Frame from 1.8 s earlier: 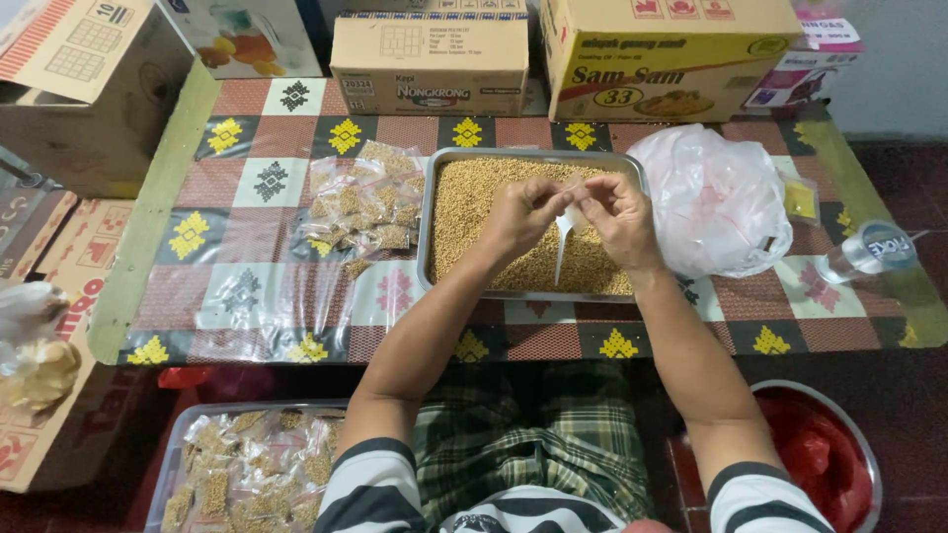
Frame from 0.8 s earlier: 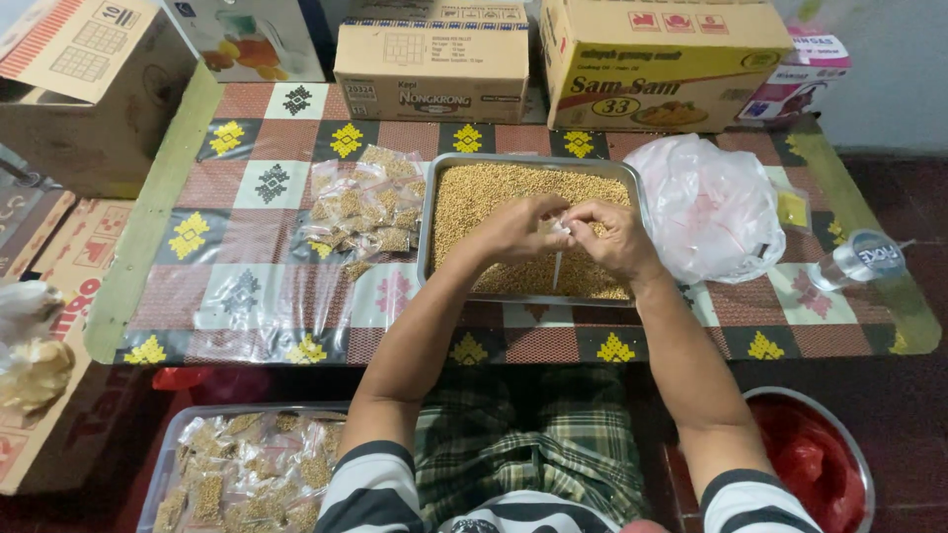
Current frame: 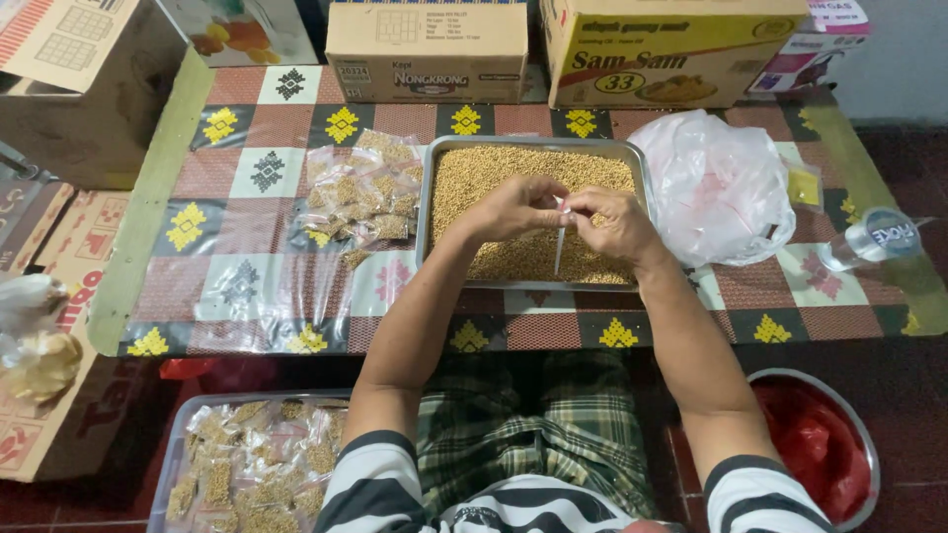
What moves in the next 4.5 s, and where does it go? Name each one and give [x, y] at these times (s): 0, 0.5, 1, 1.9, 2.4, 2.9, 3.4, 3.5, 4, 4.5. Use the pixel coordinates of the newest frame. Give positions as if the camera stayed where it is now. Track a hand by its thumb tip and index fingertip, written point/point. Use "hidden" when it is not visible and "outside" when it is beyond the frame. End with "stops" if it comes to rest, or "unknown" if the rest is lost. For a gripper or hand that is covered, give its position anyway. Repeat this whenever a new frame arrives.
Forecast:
white plastic spoon: [560, 241] [560, 241] [559, 231] [579, 203] [608, 169] [588, 187] [561, 209] [548, 237] stops
small clear zip bag: [564, 210] [560, 201] [540, 176] [538, 170] [539, 179] [553, 190] [545, 170] [545, 172] [569, 194] [573, 205]
left hand: [576, 230]/[575, 202] [568, 225]/[565, 198] [549, 190]/[545, 165] [553, 182]/[546, 159] [550, 196]/[546, 177] [551, 206]/[551, 184] [544, 175]/[547, 148] [552, 177]/[553, 151] [570, 187]/[571, 181] [572, 205]/[579, 198]
right hand: [569, 219]/[559, 216] [569, 215]/[557, 214] [580, 245]/[570, 246] [593, 191]/[582, 192] [642, 151]/[628, 154] [602, 183]/[590, 181] [574, 215]/[565, 202] [583, 212]/[565, 197] [586, 193]/[586, 190] [581, 194]/[582, 201]

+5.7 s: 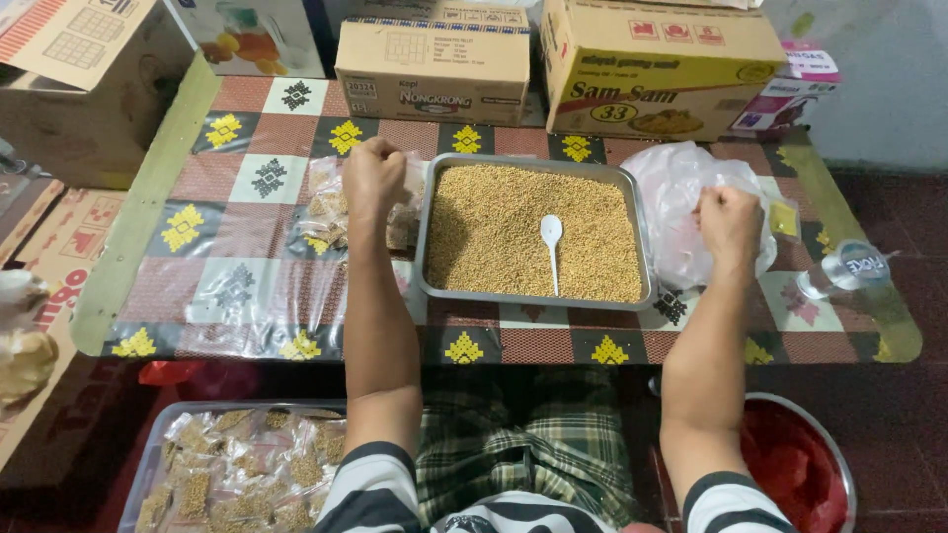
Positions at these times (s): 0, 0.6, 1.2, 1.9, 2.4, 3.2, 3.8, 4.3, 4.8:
small clear zip bag: hidden hidden [656, 201] [589, 193] [575, 212] [575, 211] [567, 204] [566, 207] [569, 223]
left hand: [400, 161]/[408, 159] [486, 169]/[491, 169] [573, 204]/[582, 204] [566, 190]/[562, 201] [587, 205]/[576, 219] [572, 223]/[578, 227] [565, 218]/[559, 219] [560, 220]/[568, 186] [574, 240]/[577, 210]
right hand: [708, 190]/[699, 206] [708, 200]/[699, 197] [696, 173]/[692, 183] [634, 184]/[629, 177] [570, 218]/[576, 202] [587, 210]/[567, 198] [581, 214]/[571, 215] [574, 221]/[571, 215] [580, 235]/[574, 234]

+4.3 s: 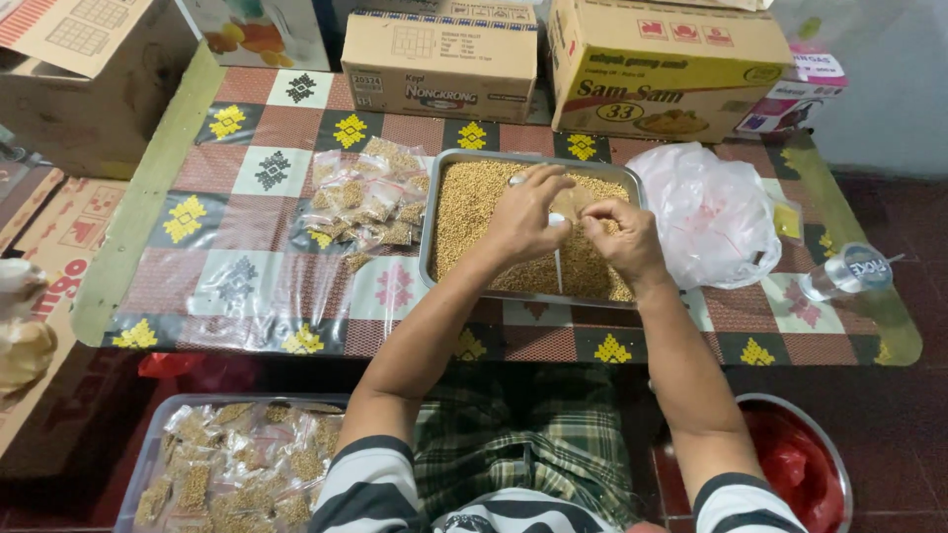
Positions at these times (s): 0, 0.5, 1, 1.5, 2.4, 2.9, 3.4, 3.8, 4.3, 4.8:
white plastic spoon: [558, 256] [558, 256] [558, 256] [558, 256] [558, 256] [560, 253] [588, 218] [579, 234] [628, 187] [622, 196]
small clear zip bag: [572, 206] [575, 221] [573, 221] [572, 218] [573, 223] [553, 191] [548, 182] [548, 182] [553, 204] [566, 212]
left hand: [566, 218]/[575, 184] [580, 239]/[583, 209] [587, 237]/[582, 211] [579, 236]/[577, 211] [581, 236]/[578, 220] [567, 200]/[558, 182] [562, 196]/[556, 168] [558, 192]/[554, 169] [567, 220]/[560, 201] [559, 223]/[559, 209]
right hand: [579, 220]/[577, 213] [585, 234]/[579, 233] [583, 231]/[575, 230] [582, 231]/[575, 227] [573, 230]/[576, 226] [584, 271]/[564, 255] [585, 220]/[585, 215] [579, 230]/[584, 221] [645, 179]/[649, 175] [629, 186]/[630, 188]

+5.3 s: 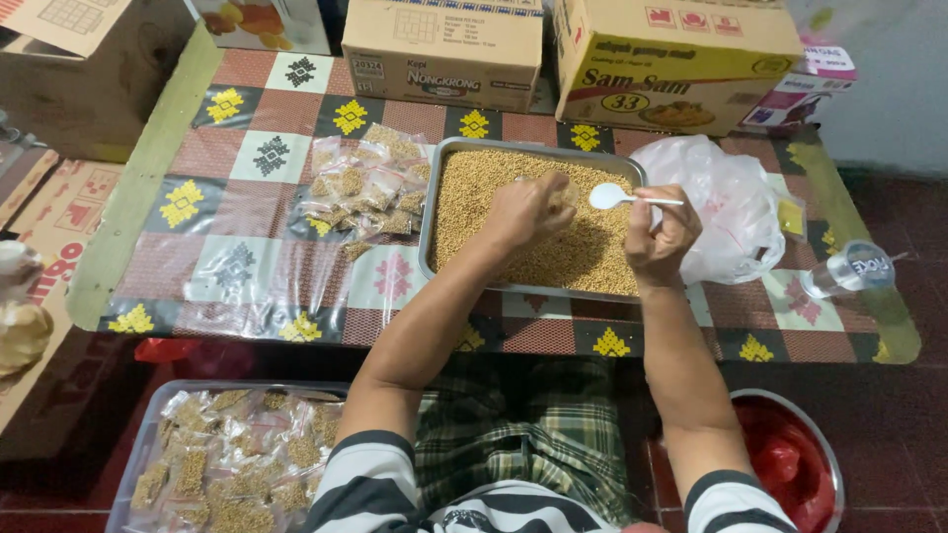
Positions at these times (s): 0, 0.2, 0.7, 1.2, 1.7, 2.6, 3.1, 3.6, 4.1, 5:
white plastic spoon: [631, 198] [598, 209] [555, 236] stops
small clear zip bag: [564, 203] [571, 189] [581, 215] [579, 213] [583, 210] [585, 222] [583, 221] [585, 219] [585, 219] hidden
left hand: [568, 216]/[564, 191] [581, 204]/[575, 173] [580, 229]/[585, 218] [582, 210]/[585, 200] [580, 207]/[584, 208] [588, 220]/[593, 214] [585, 213]/[588, 209] [589, 205]/[590, 200] [584, 205]/[586, 202] [460, 142]/[460, 132]
right hand: [638, 199]/[633, 195] [598, 211]/[595, 203] [593, 225]/[579, 214] [584, 220]/[588, 214] [598, 205]/[600, 205] [593, 211]/[591, 213] [589, 213]/[588, 212] [596, 210]/[591, 209] [591, 209]/[596, 212] [704, 220]/[704, 224]

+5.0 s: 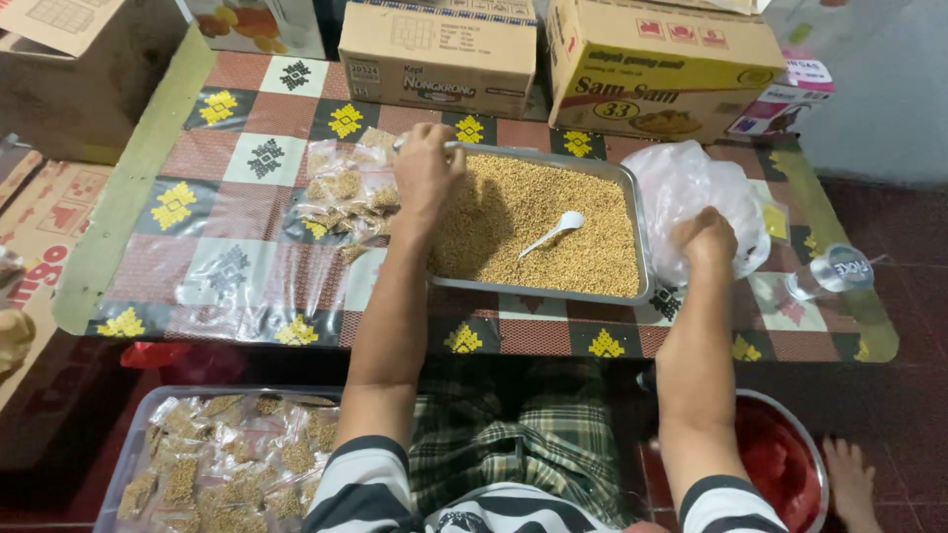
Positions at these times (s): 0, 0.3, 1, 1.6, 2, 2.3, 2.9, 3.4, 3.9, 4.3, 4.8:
white plastic spoon: [554, 232] [554, 232] hidden hidden hidden hidden hidden [558, 235] [605, 206] [583, 231] [625, 193]
small clear zip bag: hidden hidden [631, 193] [588, 215] [591, 212] [585, 222] [580, 222] [554, 180] [546, 172] [547, 183] [555, 198]
left hand: [457, 148]/[457, 139] [494, 173]/[494, 168] [596, 214]/[599, 196] [581, 221]/[584, 225] [583, 213]/[587, 218] [575, 222]/[583, 229] [581, 238]/[578, 232] [565, 184]/[562, 176] [558, 177]/[556, 168] [560, 192]/[557, 185] [560, 211]/[556, 205]
right hand: [694, 225]/[694, 229] [713, 214]/[697, 210] [655, 189]/[655, 189] [595, 209]/[594, 206] [608, 211]/[604, 197] [597, 227]/[594, 219] [586, 226]/[580, 221] [549, 255]/[554, 257] [615, 191]/[612, 206] [585, 220]/[586, 225] [646, 178]/[640, 181]

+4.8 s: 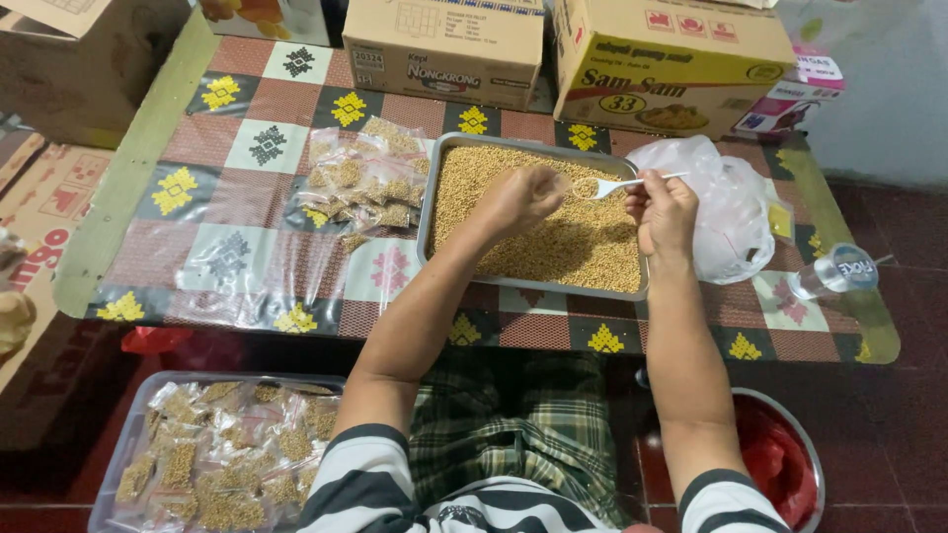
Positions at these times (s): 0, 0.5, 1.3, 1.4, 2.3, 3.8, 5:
white plastic spoon: [627, 184] [615, 184] [561, 234] stops
small clear zip bag: [555, 188] [560, 195] [559, 174] [577, 194] [575, 213] hidden hidden
left hand: [560, 202]/[557, 195] [557, 217]/[558, 206] [552, 182]/[568, 151] [562, 198]/[585, 164] [583, 202]/[586, 200] [496, 160]/[500, 158] [585, 214]/[579, 216]
right hand: [649, 170]/[643, 173] [623, 177]/[618, 179] [576, 220]/[569, 202] [589, 199]/[587, 181] [585, 198]/[583, 202] [689, 207]/[683, 205] [632, 180]/[630, 179]

